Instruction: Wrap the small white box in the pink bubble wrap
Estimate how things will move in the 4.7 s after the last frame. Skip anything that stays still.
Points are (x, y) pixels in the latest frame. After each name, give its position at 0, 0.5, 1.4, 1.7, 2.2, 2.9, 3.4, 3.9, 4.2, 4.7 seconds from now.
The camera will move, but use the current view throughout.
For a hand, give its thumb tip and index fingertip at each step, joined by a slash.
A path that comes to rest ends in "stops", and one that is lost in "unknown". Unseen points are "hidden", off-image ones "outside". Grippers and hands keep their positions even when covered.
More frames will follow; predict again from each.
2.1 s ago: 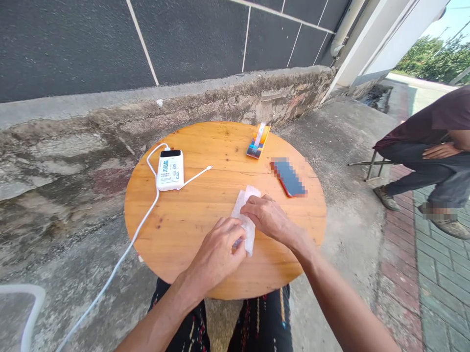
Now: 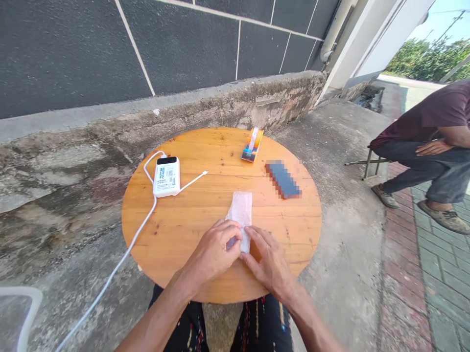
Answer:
pink bubble wrap: (241, 217) (239, 226) (240, 222) (239, 221) (239, 222) (240, 222) (240, 221) (240, 219) stops
small white box: (244, 241) (242, 240) (241, 236) (240, 225) (240, 225) (241, 225) (241, 224) (240, 219) stops
left hand: (235, 241)/(240, 247) (238, 235)/(240, 240) (238, 222)/(239, 230) (237, 233)/(239, 215) (234, 235)/(239, 218) (234, 231)/(238, 216) (234, 223)/(238, 214) (231, 213)/(234, 212) (232, 211)/(233, 212) (231, 208)/(230, 205)
right hand: (243, 252)/(242, 230) (243, 248)/(241, 235) (240, 248)/(237, 228) (239, 236)/(241, 230) (244, 227)/(243, 215) (238, 195)/(239, 200) (240, 194)/(241, 201) (240, 198)/(240, 204) (240, 199)/(241, 205) (240, 204)/(238, 208)

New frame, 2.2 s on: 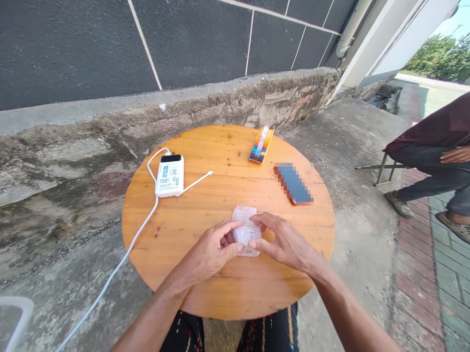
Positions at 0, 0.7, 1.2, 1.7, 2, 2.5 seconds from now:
small white box: (246, 235) (247, 234) (248, 233) (247, 227) (247, 224) (245, 224)
left hand: (240, 246)/(246, 226) (240, 241)/(245, 223) (240, 232)/(244, 221) (237, 220)/(240, 219) (238, 217)/(239, 218) (238, 214)/(236, 210)
right hand: (251, 238)/(250, 223) (245, 200)/(246, 205) (248, 200)/(248, 207) (247, 204)/(247, 210) (247, 205)/(248, 211) (248, 210)/(245, 215)

